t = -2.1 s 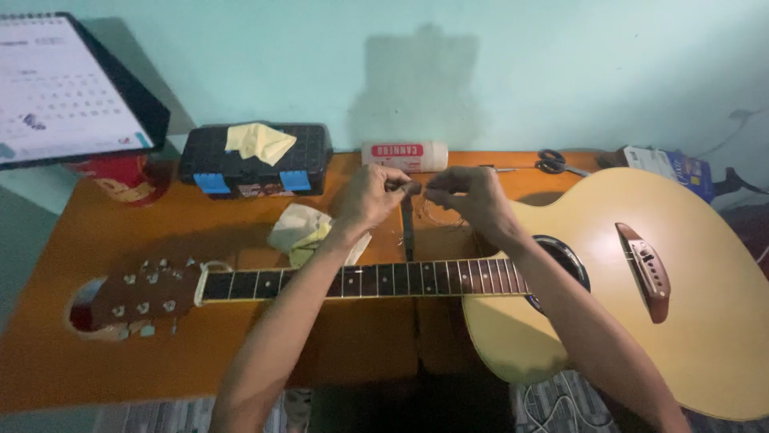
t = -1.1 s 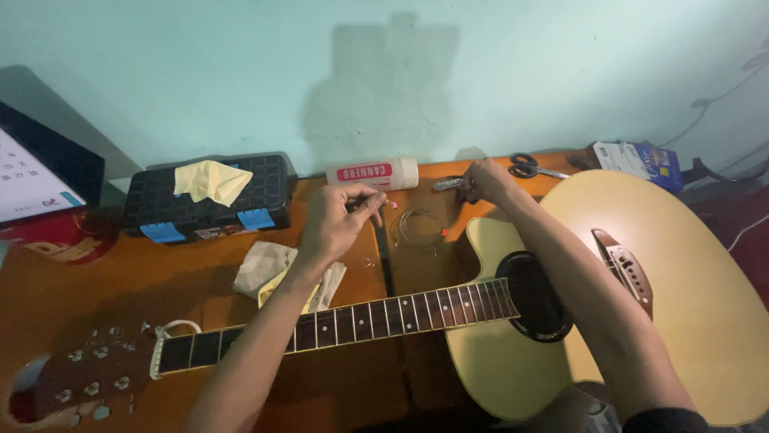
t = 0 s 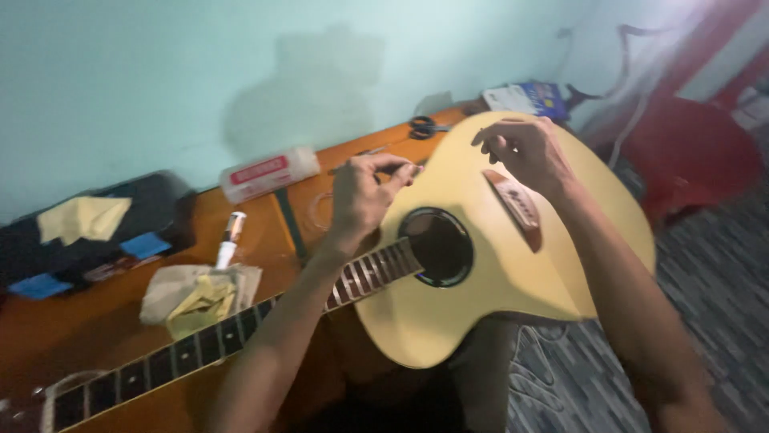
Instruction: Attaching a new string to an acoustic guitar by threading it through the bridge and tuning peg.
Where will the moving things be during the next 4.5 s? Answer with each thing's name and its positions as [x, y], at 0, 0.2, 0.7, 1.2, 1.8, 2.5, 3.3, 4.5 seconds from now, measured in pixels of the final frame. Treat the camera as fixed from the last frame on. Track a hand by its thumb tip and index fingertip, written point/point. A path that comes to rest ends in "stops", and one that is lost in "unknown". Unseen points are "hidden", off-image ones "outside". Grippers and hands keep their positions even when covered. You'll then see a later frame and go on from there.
thin steel guitar string: [416, 170] [500, 182] [540, 195] [533, 195] [531, 194] [528, 191] [522, 193] [521, 190]
small black bridge pin: [477, 142] [534, 171] [562, 182] [550, 186] [558, 186] [561, 186] [556, 204] [535, 200]
left hand: [409, 164]/[417, 166] [498, 180]/[502, 181] [539, 195]/[543, 197] [531, 196]/[534, 196] [528, 198]/[534, 200] [509, 201]/[517, 204] [522, 197]/[524, 198] [520, 196]/[523, 197]
right hand: [489, 138]/[478, 148] [538, 182]/[529, 168] [548, 200]/[544, 193] [537, 200]/[534, 189] [543, 203]/[543, 192] [558, 197]/[548, 194] [559, 205]/[555, 194] [540, 201]/[531, 200]

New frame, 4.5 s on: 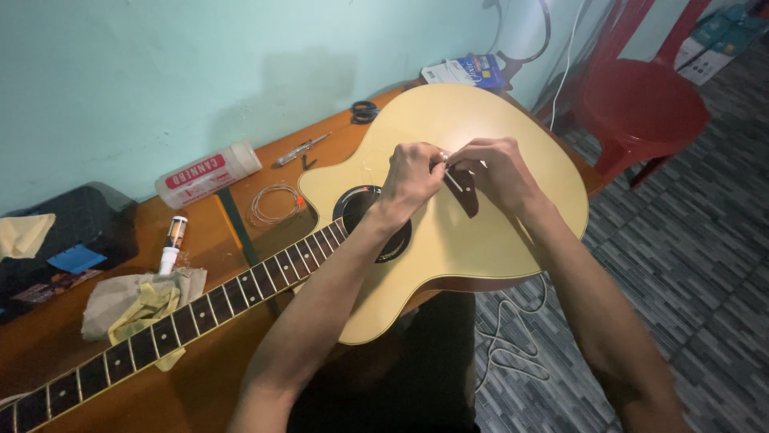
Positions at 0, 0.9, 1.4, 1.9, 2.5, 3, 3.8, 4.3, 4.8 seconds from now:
thin steel guitar string: [442, 158] [445, 155] [443, 156] [414, 150] [115, 225] [173, 224] outside hidden hidden
left hand: [443, 163]/[445, 165] [441, 154]/[445, 161] [438, 154]/[439, 161] [412, 156]/[409, 160] [75, 259]/[90, 262] [58, 303]/[105, 283] outside unknown
right hand: [456, 165]/[445, 165] [466, 160]/[452, 169] [465, 166]/[450, 166] [459, 168]/[450, 166] [384, 182]/[389, 188] [348, 145]/[342, 156] [409, 174]/[408, 177] [431, 170]/[423, 174] [399, 167]/[402, 161]

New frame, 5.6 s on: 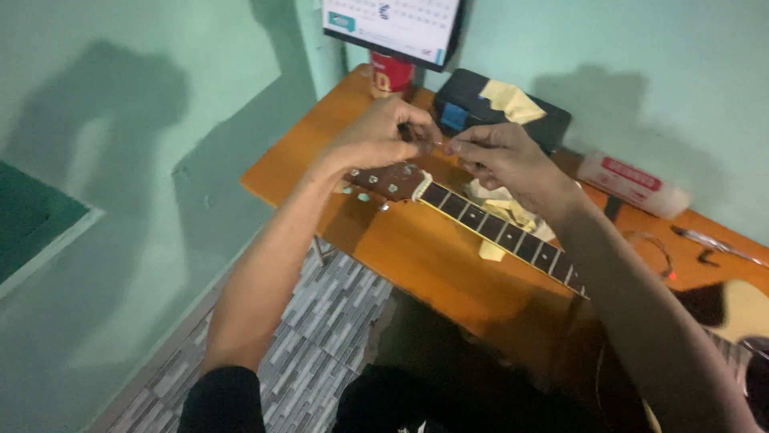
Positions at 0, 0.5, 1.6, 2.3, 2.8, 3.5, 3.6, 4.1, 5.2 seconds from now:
thin steel guitar string: [442, 144] [409, 133] [374, 116] [371, 109] [370, 121] [371, 133] [375, 134] [378, 132] [371, 147]
left hand: [425, 150]/[437, 147] [397, 151]/[412, 110] [346, 130]/[343, 112] [345, 126]/[350, 123] [328, 120]/[340, 124] [350, 120]/[357, 120] [351, 117]/[359, 118] [373, 101]/[378, 101] [342, 156]/[349, 148]
right hand: [453, 146]/[453, 157] [418, 135]/[414, 142] [408, 127]/[392, 127] [401, 118]/[389, 124] [396, 132]/[387, 130] [392, 147]/[380, 150] [389, 145]/[381, 142] [378, 144]/[379, 139] [374, 140]/[380, 136]

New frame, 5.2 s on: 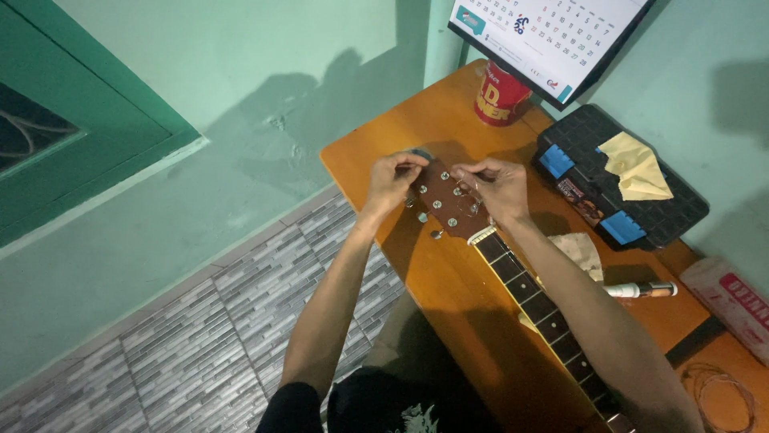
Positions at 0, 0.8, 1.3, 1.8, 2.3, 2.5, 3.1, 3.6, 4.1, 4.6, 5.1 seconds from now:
left hand: [419, 168]/[428, 163] [422, 174]/[429, 168] [424, 177]/[430, 171] [424, 177]/[429, 171] [425, 175]/[430, 171] [426, 176]/[431, 170] [441, 176]/[445, 171] [451, 178]/[450, 174] [450, 180]/[451, 180] [455, 178]/[455, 175] [438, 177]/[443, 169]
right hand: [454, 171]/[462, 167] [449, 180]/[454, 174] [454, 178]/[463, 173] [451, 179]/[460, 173] [451, 179]/[458, 173] [451, 181]/[457, 174] [455, 186]/[456, 188] [456, 182]/[454, 188] [465, 183]/[457, 175] [460, 182]/[460, 180] [455, 188]/[456, 186]

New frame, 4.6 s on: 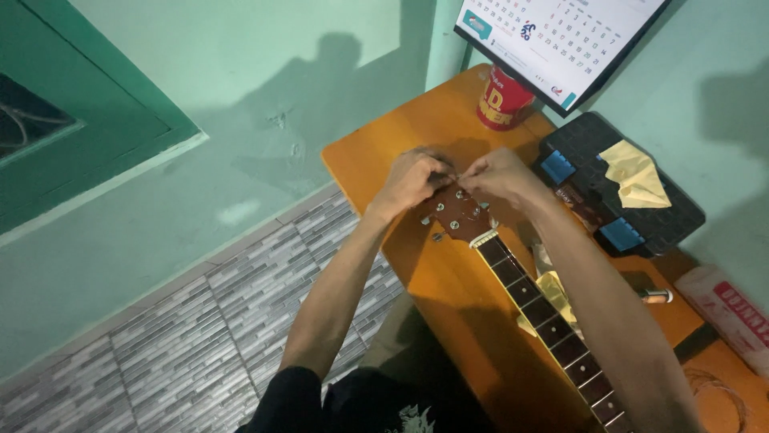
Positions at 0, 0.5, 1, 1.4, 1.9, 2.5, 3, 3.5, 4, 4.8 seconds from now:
thin steel guitar string: [458, 179] [453, 179] [450, 177] [471, 209] [498, 246] [485, 186] [491, 243] [505, 257] [497, 254] [500, 260]
left hand: [456, 180]/[457, 177] [439, 179]/[445, 170] [445, 178]/[448, 172] [444, 176]/[446, 174] [394, 150]/[396, 150] [404, 147]/[403, 149] [395, 123]/[396, 125] [396, 118]/[397, 117] [403, 132]/[401, 127] [411, 94]/[412, 122]
right hand: [461, 184]/[462, 182] [456, 190]/[457, 188] [450, 181]/[450, 177] [483, 211]/[505, 183] [501, 267]/[526, 229] [489, 169]/[488, 172] [495, 259]/[488, 255] [607, 409]/[607, 403] [497, 283]/[492, 270] [508, 299]/[499, 280]

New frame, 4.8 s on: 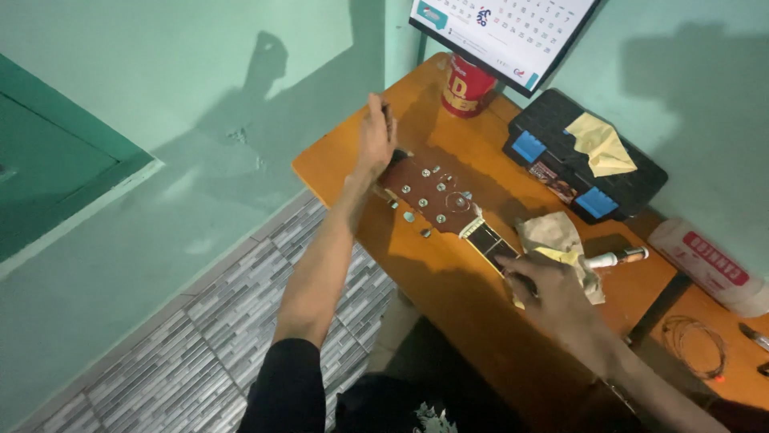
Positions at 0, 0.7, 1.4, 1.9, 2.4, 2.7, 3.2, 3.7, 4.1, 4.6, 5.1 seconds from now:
left hand: [381, 90]/[386, 119] [375, 90]/[378, 114] [369, 103]/[379, 125] [390, 71]/[400, 104] [409, 140]/[415, 141] [424, 157]/[421, 156] [414, 149]/[412, 149] [409, 144]/[410, 146] [408, 145]/[410, 146] [414, 141]/[414, 141] [408, 137]/[410, 139]
right hand: [508, 280]/[496, 264] [505, 255]/[501, 244] [468, 190]/[462, 179] [425, 163]/[422, 146] [411, 131]/[411, 124] [412, 129]/[412, 120] [436, 163]/[432, 158] [434, 167]/[430, 160] [434, 167]/[431, 161] [424, 160]/[429, 174] [427, 161]/[433, 177]

